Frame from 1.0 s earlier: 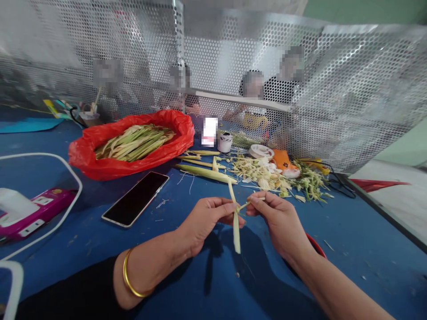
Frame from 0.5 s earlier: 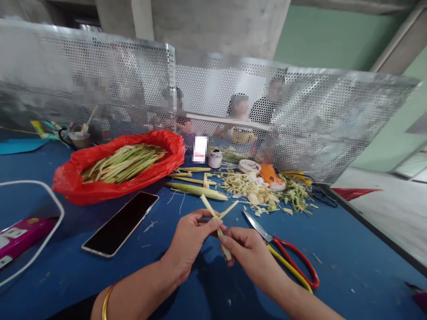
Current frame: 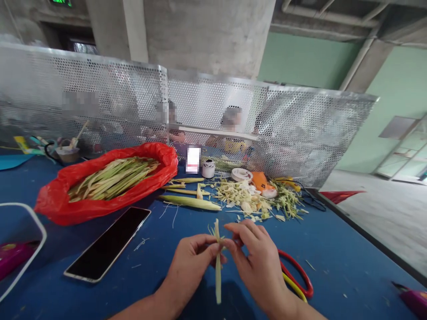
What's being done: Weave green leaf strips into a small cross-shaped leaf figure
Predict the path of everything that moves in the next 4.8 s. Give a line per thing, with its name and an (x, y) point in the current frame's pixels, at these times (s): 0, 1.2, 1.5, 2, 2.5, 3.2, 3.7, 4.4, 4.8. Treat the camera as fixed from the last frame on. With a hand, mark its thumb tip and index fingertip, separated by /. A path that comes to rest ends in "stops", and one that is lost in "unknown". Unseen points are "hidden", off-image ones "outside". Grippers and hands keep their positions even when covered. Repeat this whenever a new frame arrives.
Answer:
cross-shaped woven leaf figure: (219, 243) (213, 236) (212, 235) (221, 234) (214, 240) (226, 274) (219, 245) (218, 240) (217, 241)
left hand: (226, 242)/(226, 249) (219, 234)/(218, 228) (218, 233)/(217, 229) (206, 215)/(223, 231) (220, 236)/(222, 233) (232, 274)/(238, 276) (224, 251)/(230, 244) (219, 247)/(230, 237) (220, 245)/(230, 236)
right hand: (226, 239)/(222, 237) (227, 237)/(226, 247) (226, 241)/(226, 253) (241, 224)/(236, 233) (235, 229)/(232, 237) (227, 240)/(231, 248) (227, 250)/(222, 254) (229, 250)/(221, 252) (226, 253)/(218, 253)

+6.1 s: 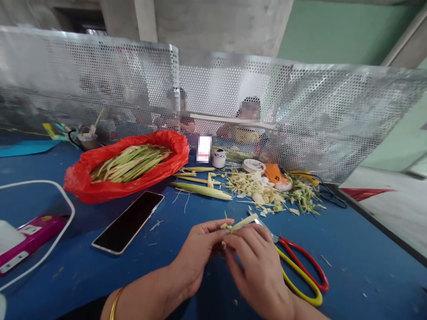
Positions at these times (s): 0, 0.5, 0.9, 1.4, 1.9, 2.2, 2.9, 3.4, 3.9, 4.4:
cross-shaped woven leaf figure: (228, 228) (231, 231) (227, 228) (224, 226) (233, 232) (236, 233) (229, 227) (233, 232) (232, 234) (234, 237)
left hand: (235, 232)/(234, 223) (237, 231)/(236, 223) (234, 228)/(232, 220) (231, 230)/(227, 222) (235, 236)/(242, 229) (238, 238)/(245, 230) (231, 226)/(232, 223) (236, 234)/(227, 230) (232, 236)/(227, 232) (231, 238)/(229, 238)
right hand: (230, 244)/(223, 247) (237, 229)/(237, 237) (236, 227)/(233, 236) (232, 243)/(227, 241) (238, 231)/(240, 236) (237, 229)/(242, 239) (240, 229)/(238, 228) (239, 225)/(237, 230) (236, 232)/(237, 238) (235, 234)/(239, 239)

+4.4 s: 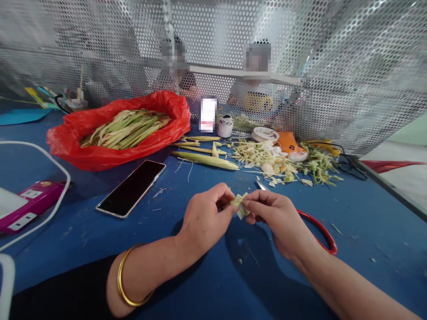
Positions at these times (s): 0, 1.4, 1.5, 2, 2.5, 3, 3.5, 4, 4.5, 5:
cross-shaped woven leaf figure: (239, 204) (238, 207) (237, 206) (236, 203) (239, 215) (242, 210) (251, 218) (245, 223) (234, 205) (235, 199)
left hand: (236, 205)/(234, 205) (238, 210)/(239, 202) (238, 209)/(238, 201) (233, 210)/(240, 188) (237, 219)/(240, 188) (246, 211)/(251, 207) (254, 223)/(255, 237) (258, 224)/(247, 234) (246, 206)/(242, 215) (243, 198)/(242, 205)
right hand: (240, 201)/(244, 206) (237, 201)/(243, 205) (237, 201)/(243, 205) (238, 203)/(245, 199) (236, 203)/(240, 209) (243, 194)/(245, 204) (249, 190)/(251, 198) (240, 192)/(243, 201) (238, 196)/(243, 206) (252, 185)/(249, 191)

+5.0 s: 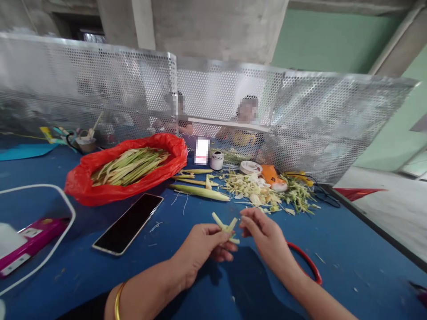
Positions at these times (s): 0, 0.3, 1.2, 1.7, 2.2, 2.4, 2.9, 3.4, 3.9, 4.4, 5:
cross-shaped woven leaf figure: (228, 231) (226, 232) (228, 226) (229, 230) (225, 227) (227, 230) (226, 230) (228, 232) (226, 231) (231, 245) (234, 253)
left hand: (234, 230)/(234, 237) (232, 224)/(234, 234) (234, 233)/(236, 228) (237, 233)/(233, 232) (232, 227)/(226, 223) (233, 232)/(228, 225) (230, 230)/(228, 225) (236, 237)/(232, 229) (230, 232)/(229, 229) (239, 240)/(235, 247) (245, 252)/(240, 257)
right hand: (241, 217)/(240, 223) (232, 240)/(235, 246) (233, 237)/(232, 241) (234, 242)/(230, 251) (230, 241)/(232, 247) (228, 245)/(230, 257) (229, 245)/(227, 252) (236, 235)/(238, 248) (234, 235)/(239, 250) (235, 230)/(237, 239) (236, 232)/(233, 238)

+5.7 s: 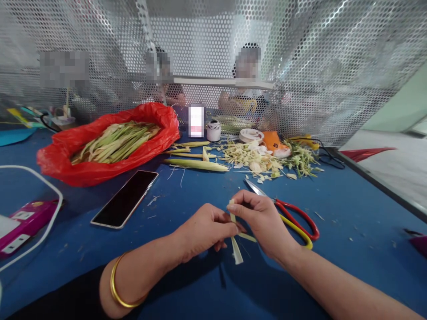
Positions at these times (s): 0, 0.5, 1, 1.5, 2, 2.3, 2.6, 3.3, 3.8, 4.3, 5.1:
cross-shaped woven leaf figure: (234, 231) (229, 209) (232, 214) (225, 192) (223, 195) (223, 195) (221, 193) (224, 206) (232, 218) (219, 189) (231, 196)
left hand: (240, 229)/(241, 240) (234, 194)/(234, 218) (239, 210)/(239, 221) (229, 196)/(228, 186) (229, 199)/(227, 189) (228, 200)/(226, 189) (225, 199)/(227, 188) (234, 204)/(233, 205) (239, 216)/(245, 223) (221, 185)/(223, 188) (237, 194)/(237, 198)
right hand: (227, 206)/(234, 212) (239, 190)/(237, 197) (237, 194)/(240, 203) (218, 209)/(219, 220) (219, 212)/(223, 228) (218, 214)/(223, 230) (231, 193)/(229, 209) (236, 194)/(239, 205) (232, 205)/(233, 214) (241, 188)/(234, 185) (233, 199)/(228, 207)

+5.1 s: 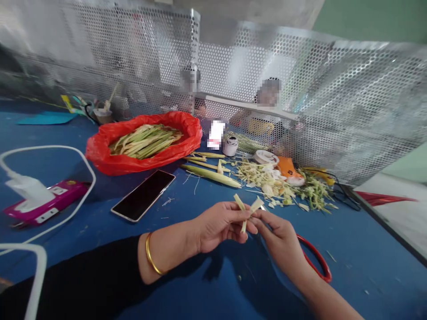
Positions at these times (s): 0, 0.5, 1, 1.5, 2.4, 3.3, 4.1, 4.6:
cross-shaped woven leaf figure: (248, 212) (245, 213) (244, 209) (242, 210) (247, 212) (241, 211) (250, 232) (246, 207)
left hand: (255, 212)/(254, 216) (245, 208)/(247, 208) (243, 203)/(248, 205) (242, 205)/(247, 205) (251, 210)/(254, 208) (253, 210)/(251, 208) (260, 231)/(258, 235) (252, 212)/(251, 201)
right hand: (249, 217)/(242, 223) (249, 217)/(242, 223) (248, 220)/(250, 215) (249, 215)/(243, 217) (252, 216)/(244, 220) (252, 215)/(249, 220) (254, 214)/(252, 223) (242, 223)/(243, 231)

